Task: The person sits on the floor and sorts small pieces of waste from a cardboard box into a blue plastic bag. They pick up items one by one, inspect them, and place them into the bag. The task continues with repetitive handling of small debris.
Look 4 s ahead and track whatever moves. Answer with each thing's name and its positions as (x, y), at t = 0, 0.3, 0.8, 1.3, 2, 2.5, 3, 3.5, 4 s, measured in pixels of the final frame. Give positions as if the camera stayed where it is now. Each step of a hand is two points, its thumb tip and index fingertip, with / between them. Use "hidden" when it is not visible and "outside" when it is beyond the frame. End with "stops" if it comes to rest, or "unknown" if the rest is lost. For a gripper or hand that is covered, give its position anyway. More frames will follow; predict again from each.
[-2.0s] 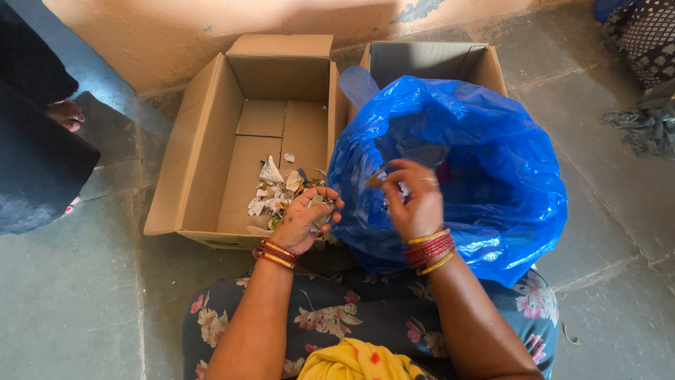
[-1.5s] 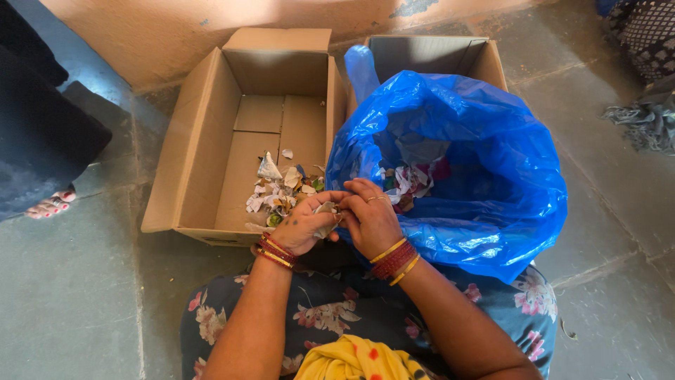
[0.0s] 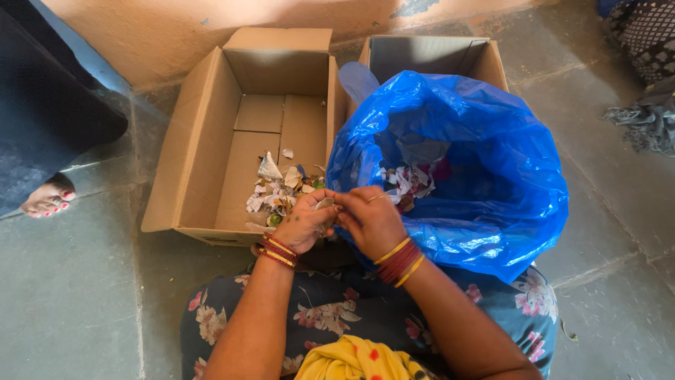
left hand: (337, 206)/(341, 201) (337, 204)/(342, 200) (330, 215)/(342, 184) (330, 214)/(343, 189) (331, 212)/(343, 185) (338, 218)/(349, 204) (333, 218)/(345, 190) (335, 208)/(345, 197) (332, 214)/(345, 191)
right hand: (343, 217)/(339, 199) (366, 197)/(364, 194) (341, 223)/(338, 201) (386, 182)/(384, 172) (387, 178)/(386, 173) (349, 210)/(344, 199) (355, 203)/(356, 182) (351, 208)/(352, 203) (385, 182)/(390, 169)

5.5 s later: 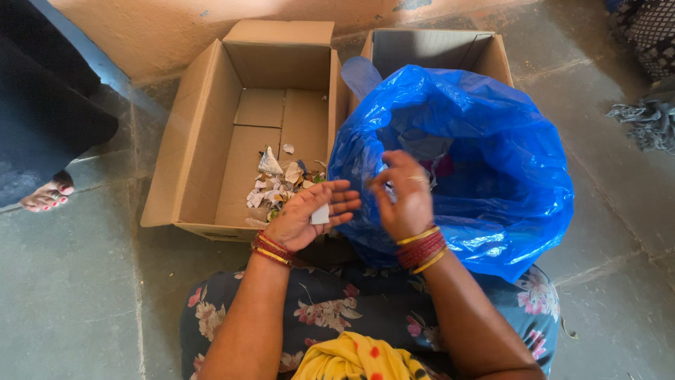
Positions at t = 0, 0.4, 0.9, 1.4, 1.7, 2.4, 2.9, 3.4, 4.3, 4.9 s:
handful of paper scraps: (320, 214) (329, 213) (366, 185) hidden hidden hidden hidden hidden hidden hidden
triangular silver and green wrapper: (270, 163) (270, 163) (270, 163) (270, 163) (270, 163) (286, 158) (332, 196) (437, 141) (453, 174) (453, 174)
small pale plastic scrap: hidden hidden hidden hidden hidden hidden hidden hidden (272, 199) (298, 167)
left hand: (324, 190)/(346, 185) (314, 179)/(351, 180) (310, 186)/(323, 173) (273, 171)/(265, 155) (266, 166)/(256, 151) (278, 164)/(273, 157) (314, 195)/(328, 193) (268, 188)/(262, 170) (261, 208)/(260, 198) (288, 180)/(287, 174)
right hand: (376, 185)/(377, 182) (329, 228)/(331, 203) (377, 187)/(371, 170) (353, 212)/(362, 175) (350, 214)/(355, 183) (351, 210)/(357, 180) (354, 203)/(355, 193) (431, 157)/(439, 138) (381, 175)/(384, 161) (364, 189)/(365, 174)

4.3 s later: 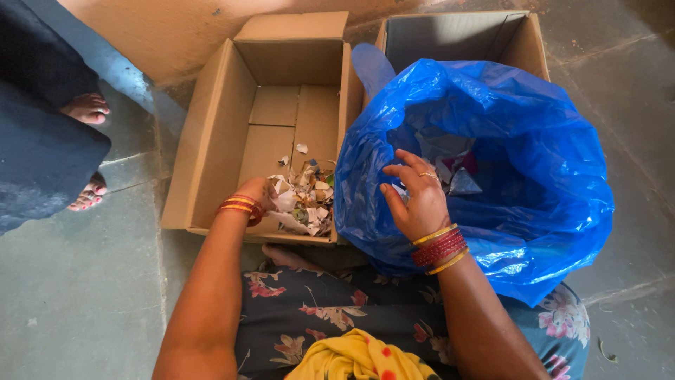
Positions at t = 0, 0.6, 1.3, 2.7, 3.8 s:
small pale plastic scrap: (285, 201) (301, 175) hidden hidden hidden
long translucent plastic piece: (288, 222) (295, 228) (304, 236) (401, 159) (405, 182)
left hand: (274, 210)/(273, 199) (291, 189)/(290, 182) (302, 228)/(293, 229) (281, 190)/(282, 178) (317, 213)/(319, 195)
right hand: (385, 186)/(389, 171) (364, 202)/(365, 185) (399, 179)/(404, 164) (427, 163)/(427, 158) (398, 179)/(400, 167)

